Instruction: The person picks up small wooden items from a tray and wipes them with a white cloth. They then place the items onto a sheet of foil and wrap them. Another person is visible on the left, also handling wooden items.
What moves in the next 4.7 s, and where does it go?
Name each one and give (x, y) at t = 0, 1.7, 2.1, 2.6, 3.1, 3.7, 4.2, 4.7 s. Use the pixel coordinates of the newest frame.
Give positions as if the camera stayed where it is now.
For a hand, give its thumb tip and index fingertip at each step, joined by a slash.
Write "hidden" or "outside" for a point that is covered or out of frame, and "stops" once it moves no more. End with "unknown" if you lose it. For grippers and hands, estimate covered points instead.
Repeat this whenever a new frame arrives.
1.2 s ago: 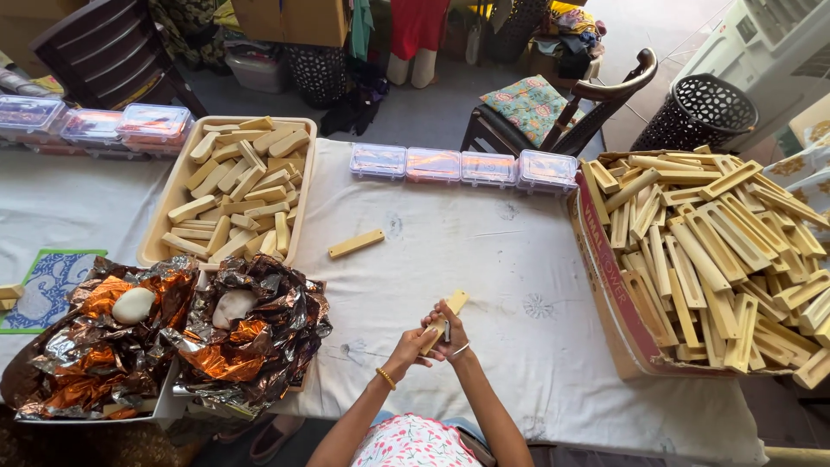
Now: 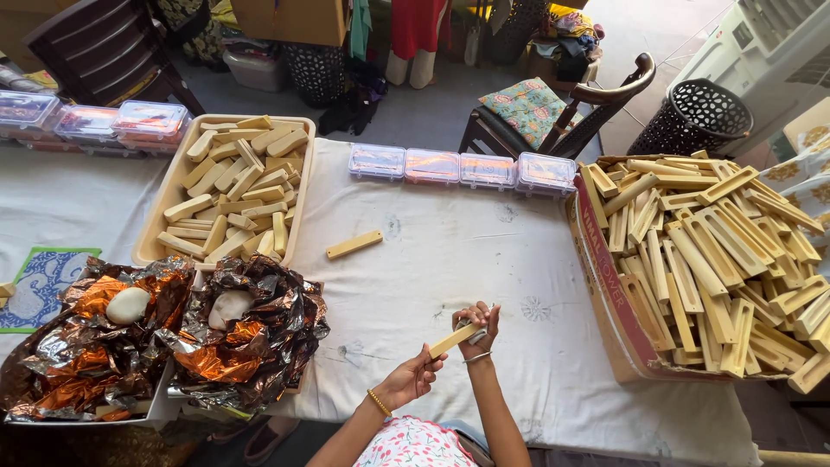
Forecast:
wooden block with groove: (453, 341) (414, 342) (411, 334) (425, 313) (418, 333) (420, 308) (423, 334) (426, 349)
small white cloth: (472, 332) hidden (443, 317) (456, 310) (442, 325) (415, 328) (428, 322) (450, 327)
left hand: (425, 342)/(444, 357) (401, 346)/(400, 355) (417, 339)/(401, 339) (418, 320)/(413, 330) (414, 337)/(407, 332) (411, 323)/(417, 347) (412, 343)/(405, 371) (418, 351)/(409, 380)

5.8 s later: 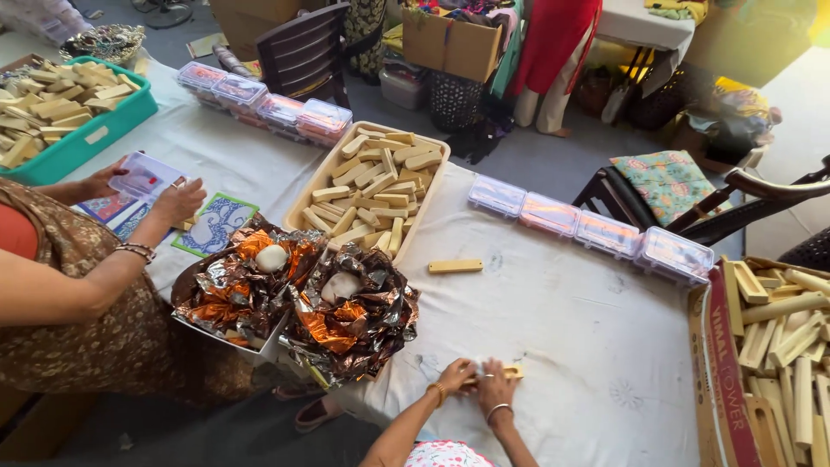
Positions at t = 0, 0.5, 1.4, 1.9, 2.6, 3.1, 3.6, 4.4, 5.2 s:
wooden block with groove: (498, 372) (483, 373) (491, 372) (494, 371) (480, 367) (487, 370) stops
small white cloth: (485, 374) (511, 372) (480, 370) (484, 367) (503, 357) (511, 364) (482, 372) (507, 373) (501, 369)
right hand: (484, 375)/(490, 364) (505, 375)/(500, 367) (487, 375)/(484, 367) (484, 371)/(483, 367) (495, 364)/(492, 363) (504, 367)/(503, 363) (485, 365)/(480, 359) (507, 369)/(504, 357) (502, 370)/(498, 361)

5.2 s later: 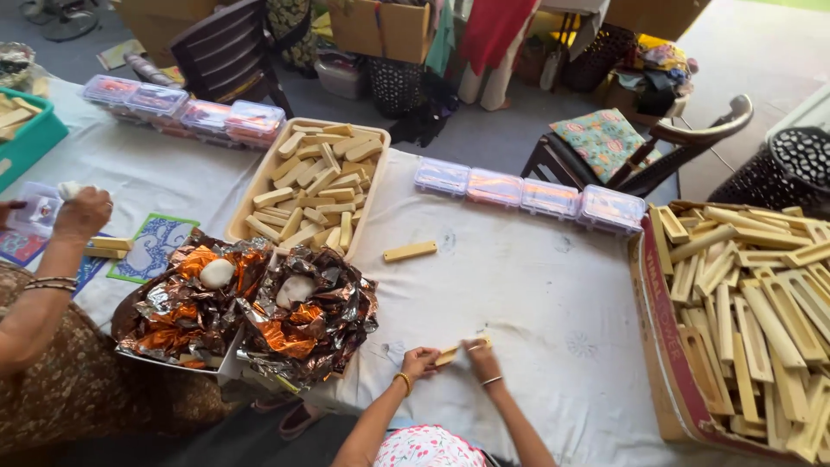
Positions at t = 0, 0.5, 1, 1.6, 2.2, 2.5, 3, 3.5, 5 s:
wooden block with groove: (458, 352) (460, 309) (469, 257) stops
small white cloth: (469, 348) (532, 357) (563, 289) stops
orange and silver foil sheet: hidden hidden hidden (331, 306) (300, 302) (318, 261) (380, 255) (457, 266) (440, 283)
left hand: (441, 349)/(440, 350) (442, 322)/(438, 317) (453, 336)/(453, 333) (308, 286)/(309, 281) (298, 282)/(298, 263) (298, 287)/(294, 269) (342, 248)/(362, 247) (433, 270)/(434, 261) (428, 259)/(428, 258)
right hand: (470, 348)/(465, 340) (546, 358)/(555, 349) (524, 359)/(542, 349) (348, 297)/(351, 289) (307, 307)/(310, 301) (343, 256)/(348, 257) (403, 252)/(408, 251) (488, 268)/(496, 259) (472, 277)/(480, 273)

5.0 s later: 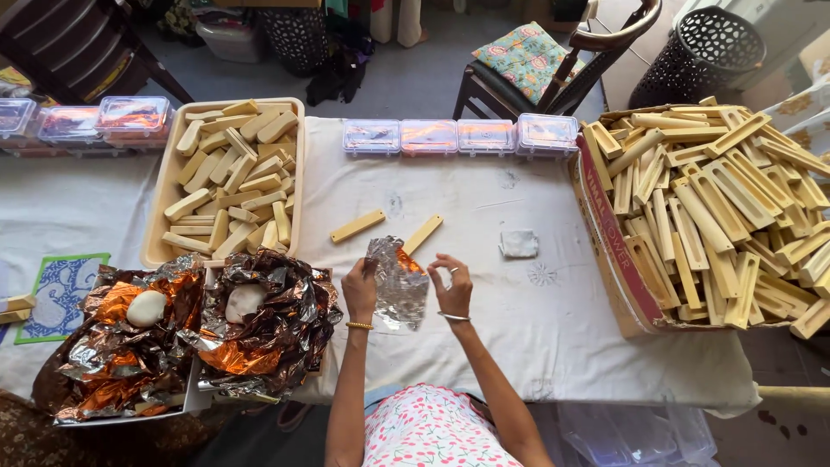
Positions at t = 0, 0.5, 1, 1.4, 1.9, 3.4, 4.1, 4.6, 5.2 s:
wooden block with groove: (421, 235) (421, 235) (421, 235) (421, 235) (421, 235) (421, 235) (421, 235) (430, 241) (434, 258)
wooden block with groove: (357, 226) (357, 226) (357, 226) (357, 226) (357, 226) (360, 224) (427, 234) (433, 233) (437, 251)
orange and silver foil sheet: (396, 283) (401, 292) (417, 308) (417, 314) (413, 321) (422, 317) stops
left hand: (376, 263)/(376, 262) (380, 269)/(379, 274) (413, 317)/(412, 299) (416, 336)/(410, 302) (405, 368)/(393, 312) (433, 338)/(416, 283) (432, 343)/(417, 286) stops
right hand: (425, 272)/(432, 266) (416, 279)/(419, 269) (440, 293)/(447, 288) (403, 325)/(398, 311) (424, 357)/(422, 291) (382, 222)/(369, 205) (443, 233)/(441, 227) (446, 244)/(434, 221) (443, 262)/(455, 246)

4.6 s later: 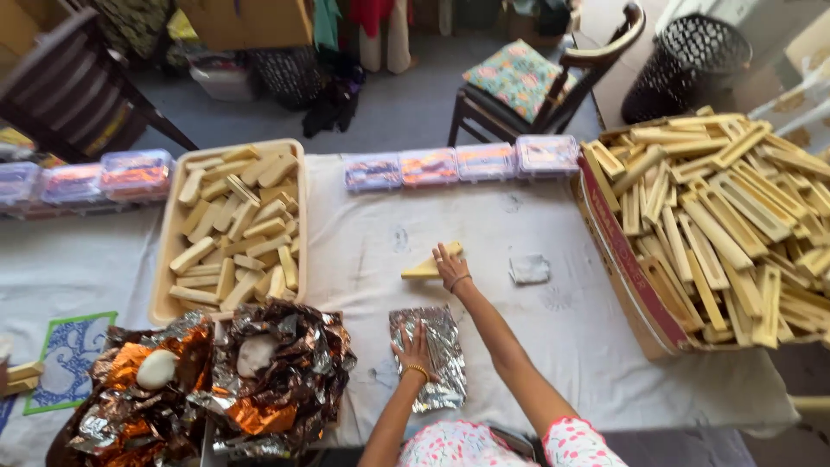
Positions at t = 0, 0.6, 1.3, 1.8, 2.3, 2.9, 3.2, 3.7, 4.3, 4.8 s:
wooden block with groove: (431, 270) (436, 287) (446, 291) (421, 325) (409, 323) (410, 315) (414, 318) (417, 322) (417, 329) hidden
wooden block with groove: (433, 262) (439, 282) (448, 288) (422, 323) (409, 320) (410, 313) (414, 317) (418, 322) (418, 328) hidden
left hand: (442, 383)/(421, 322) (442, 383)/(422, 322) (440, 384)/(420, 321) (433, 352)/(429, 327) (435, 374)/(422, 332) (441, 372)/(428, 330) (434, 363)/(430, 336) (409, 321)/(407, 294) (405, 328)/(407, 318) (408, 315)/(411, 312)
right hand: (447, 272)/(434, 250) (445, 291)/(456, 274) (459, 302)/(465, 291) (435, 335)/(443, 323) (433, 317)/(430, 310) (431, 306)/(423, 298) (428, 314)/(424, 296) (423, 324)/(423, 301) (432, 329)/(430, 312) (450, 326)/(450, 312)

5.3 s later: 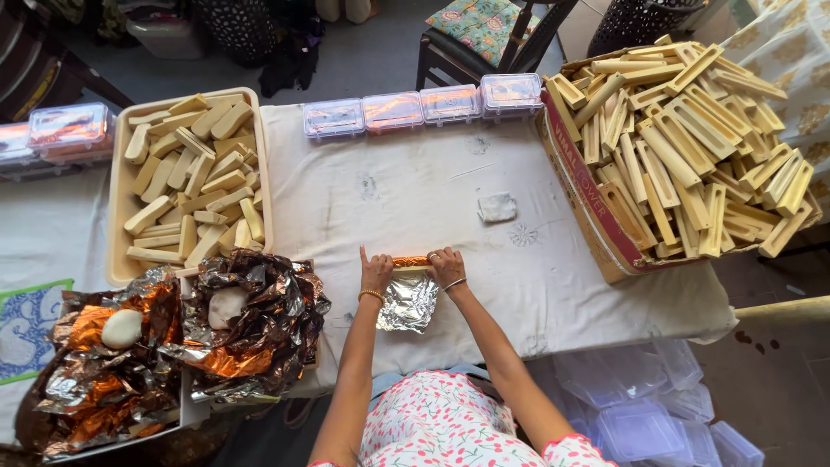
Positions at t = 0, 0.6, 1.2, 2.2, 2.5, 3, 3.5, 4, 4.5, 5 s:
orange and silver foil sheet: (407, 294) (411, 289) (411, 294) (415, 295) (405, 294) (404, 297) (402, 297) (398, 291) (390, 295) (398, 298)
left hand: (386, 261)/(388, 261) (389, 265)/(392, 256) (397, 267)/(387, 262) (398, 283)/(391, 263) (391, 288)/(370, 267) (386, 282)/(390, 259) (382, 285)/(382, 266) (379, 290)/(343, 271) (372, 277)/(357, 257) (391, 281)/(386, 267)
right hand: (428, 271)/(428, 257) (421, 269)/(420, 251) (424, 270)/(421, 255) (419, 278)/(420, 266) (411, 272)/(411, 265) (410, 273)/(407, 264) (403, 279)/(410, 265) (406, 280)/(411, 259) (400, 285)/(401, 267) (405, 286)/(405, 267)

